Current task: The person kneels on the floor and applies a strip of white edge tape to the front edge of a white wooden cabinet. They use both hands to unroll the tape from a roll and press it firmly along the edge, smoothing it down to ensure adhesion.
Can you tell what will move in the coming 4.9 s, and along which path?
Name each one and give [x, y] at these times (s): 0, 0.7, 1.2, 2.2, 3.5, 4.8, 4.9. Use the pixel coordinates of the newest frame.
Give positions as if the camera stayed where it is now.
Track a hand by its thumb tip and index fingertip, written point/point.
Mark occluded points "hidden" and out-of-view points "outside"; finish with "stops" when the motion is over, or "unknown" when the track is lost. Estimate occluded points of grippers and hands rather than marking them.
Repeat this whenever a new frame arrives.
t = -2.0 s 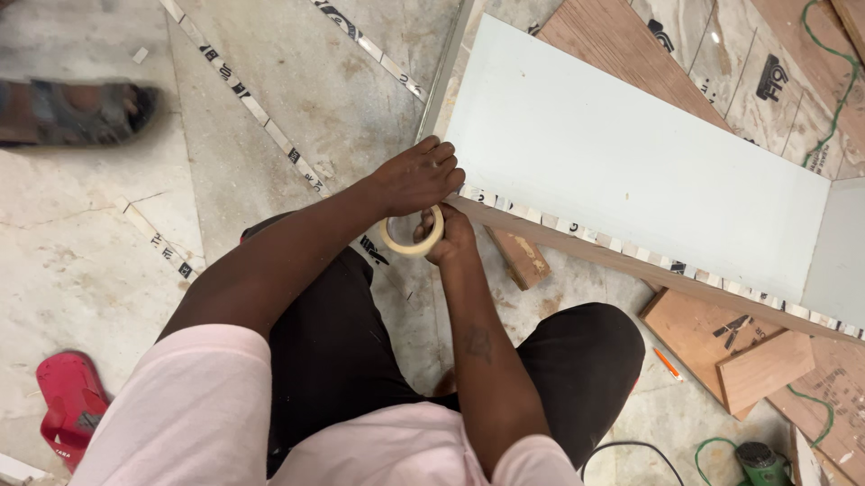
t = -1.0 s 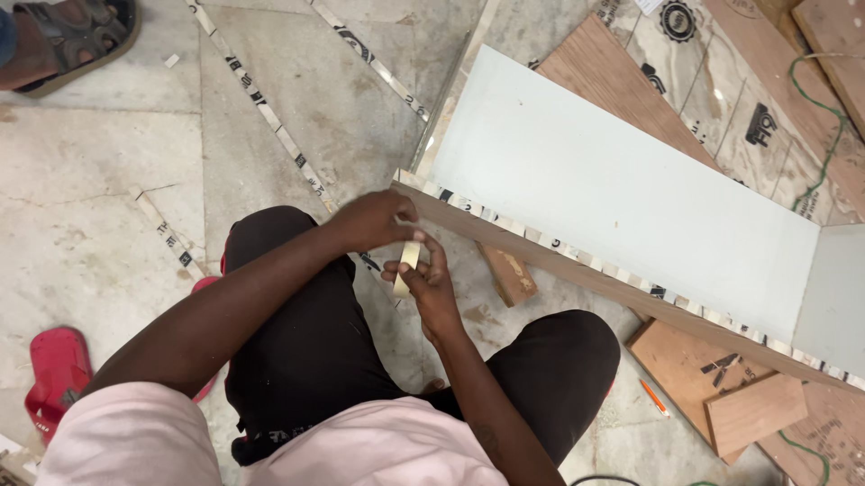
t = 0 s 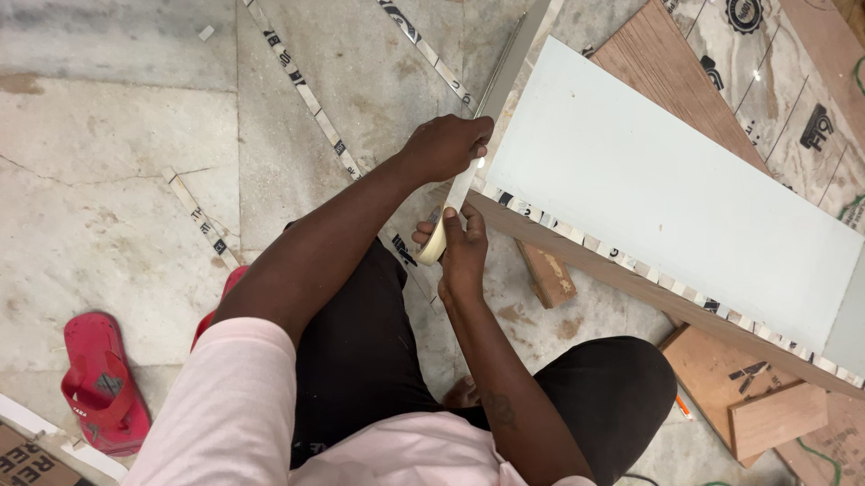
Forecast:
roll of cream masking tape: [435, 240] [427, 244] [426, 244] [429, 234] [435, 231] [564, 255] [580, 246]
left hand: [485, 151]/[477, 146] [478, 159]/[470, 154] [476, 157]/[466, 154] [463, 185]/[457, 183] [456, 205]/[461, 178] [454, 158]/[433, 158] [462, 153]/[439, 143]
right hand: [451, 210]/[450, 204] [441, 209]/[439, 208] [440, 209]/[437, 209] [448, 195]/[438, 202] [452, 205]/[446, 199] [520, 251]/[548, 233] [531, 243]/[551, 221]

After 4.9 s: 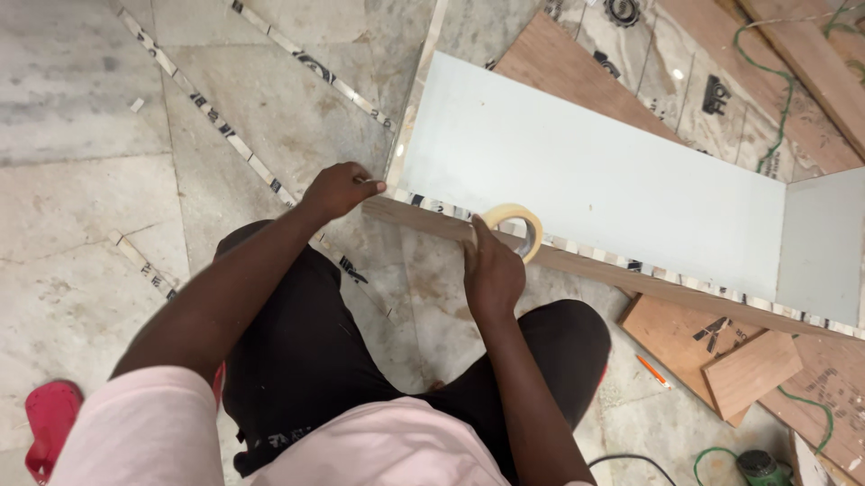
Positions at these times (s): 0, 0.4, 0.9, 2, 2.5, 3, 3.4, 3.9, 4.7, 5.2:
roll of cream masking tape: [510, 236] [505, 215] [526, 209] [582, 369] [592, 356] stops
left hand: [387, 185]/[367, 183] [379, 153]/[371, 162] [448, 193]/[450, 156] [459, 155]/[440, 141] [455, 181]/[441, 165] [426, 153]/[402, 138] [413, 232]/[398, 238] [401, 219]/[384, 207] [459, 226]/[457, 209] [462, 221]/[459, 217]
right hand: [464, 244]/[475, 220] [474, 220]/[479, 201] [499, 215]/[503, 199] [575, 358]/[595, 359] [562, 224]/[572, 209] [471, 227]/[474, 213] [456, 230]/[452, 207] [441, 220]/[433, 213] [491, 236]/[497, 229] [481, 230]/[486, 228]

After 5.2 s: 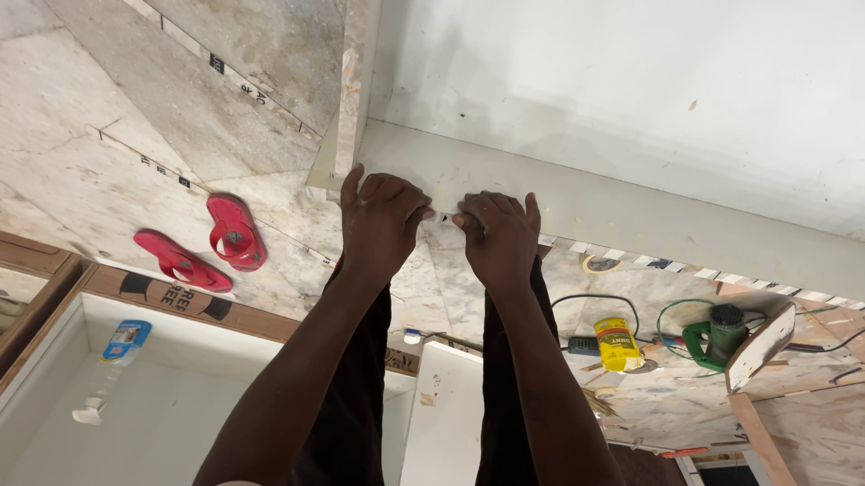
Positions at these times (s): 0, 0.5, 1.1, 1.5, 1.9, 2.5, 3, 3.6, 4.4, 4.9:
left hand: [428, 210]/[424, 207] [429, 207]/[427, 197] [446, 230]/[446, 213] [446, 227]/[445, 214] [445, 226]/[444, 213] [462, 190]/[453, 186] [463, 185]/[455, 179] [459, 199]/[450, 185] [472, 186]/[457, 183] [468, 184]/[452, 184]
right hand: [456, 213]/[464, 207] [458, 215]/[464, 204] [473, 231]/[486, 214] [475, 228]/[482, 219] [473, 225]/[482, 212] [478, 215]/[481, 209] [476, 210]/[478, 205] stops

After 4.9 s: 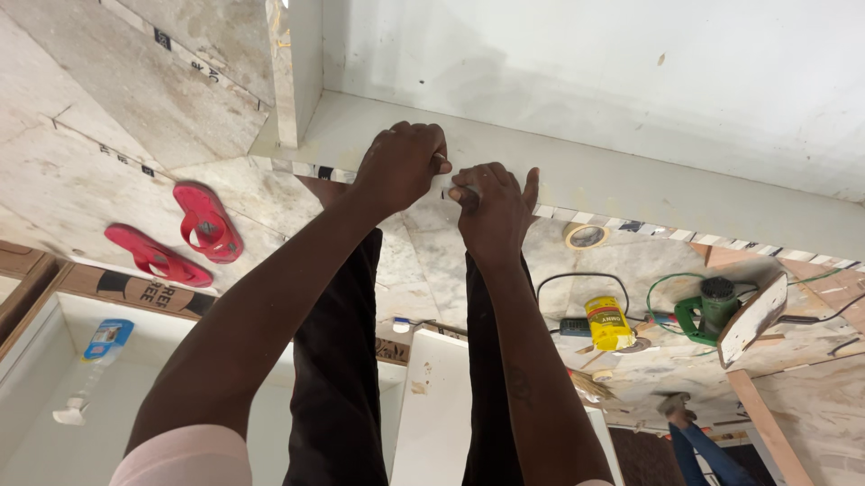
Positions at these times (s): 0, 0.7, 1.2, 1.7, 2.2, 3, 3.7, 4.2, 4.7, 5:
left hand: [447, 162]/[431, 162] [449, 150]/[435, 140] [420, 168]/[414, 150] [517, 231]/[512, 198] [552, 229]/[556, 204] [546, 223]/[546, 202] [541, 186]/[534, 182] [564, 195]/[547, 187] [552, 177]/[550, 178] [549, 183]/[542, 180]
right hand: [456, 186]/[459, 185] [455, 188]/[460, 183] [561, 222]/[569, 211] [546, 245]/[550, 252] [578, 221]/[593, 210] [571, 223]/[587, 207] [568, 211]/[583, 206] stops

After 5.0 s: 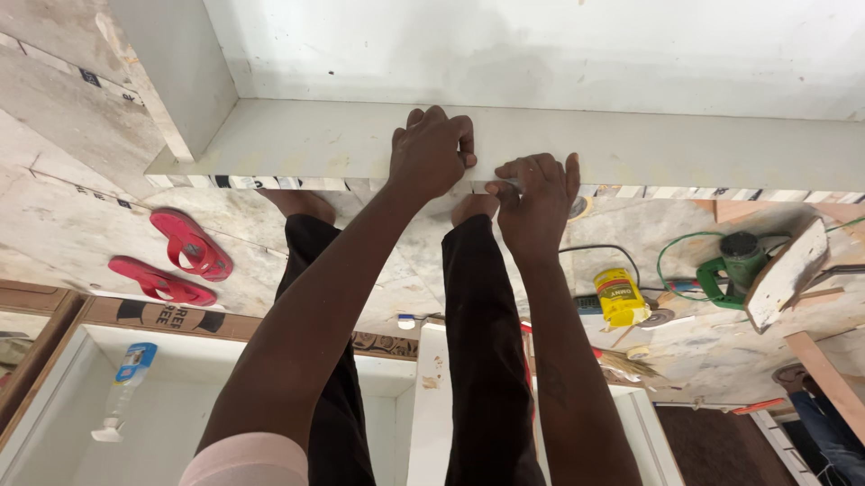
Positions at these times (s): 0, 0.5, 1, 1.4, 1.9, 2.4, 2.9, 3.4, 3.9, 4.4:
left hand: [470, 158]/[461, 156] [485, 180]/[461, 148] [458, 128]/[441, 131] [504, 200]/[500, 172] [516, 193]/[511, 180] [527, 191]/[518, 182] [521, 273]/[519, 258] [329, 201]/[329, 200] [284, 182]/[260, 156] [299, 169]/[285, 160]
right hand: [490, 180]/[504, 176] [485, 181]/[515, 161] [515, 202]/[561, 180] [553, 235]/[549, 234] [599, 215]/[593, 212] [586, 200]/[577, 205] [616, 204]/[592, 220] [423, 188]/[427, 180] [320, 179]/[332, 162] [318, 164]/[322, 157]

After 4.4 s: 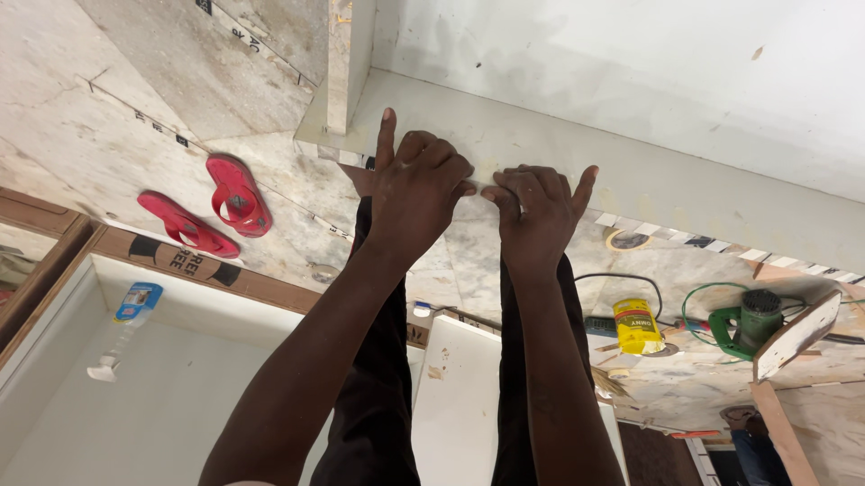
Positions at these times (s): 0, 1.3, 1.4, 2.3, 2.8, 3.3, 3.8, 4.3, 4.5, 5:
left hand: [469, 189]/[462, 179] [472, 190]/[461, 182] [472, 189]/[461, 181] [447, 200]/[444, 159] [473, 192]/[466, 177] [468, 194]/[465, 173] [454, 197]/[447, 139] [374, 198]/[360, 193] [384, 206]/[383, 197] [387, 168]/[389, 170]
right hand: [489, 188]/[498, 183] [507, 192]/[510, 178] [508, 192]/[510, 177] [507, 185]/[514, 167] [511, 154]/[504, 147] [505, 155]/[508, 153] [506, 149]/[511, 150] [512, 145]/[512, 145] [492, 149]/[497, 143] [426, 176]/[434, 164]

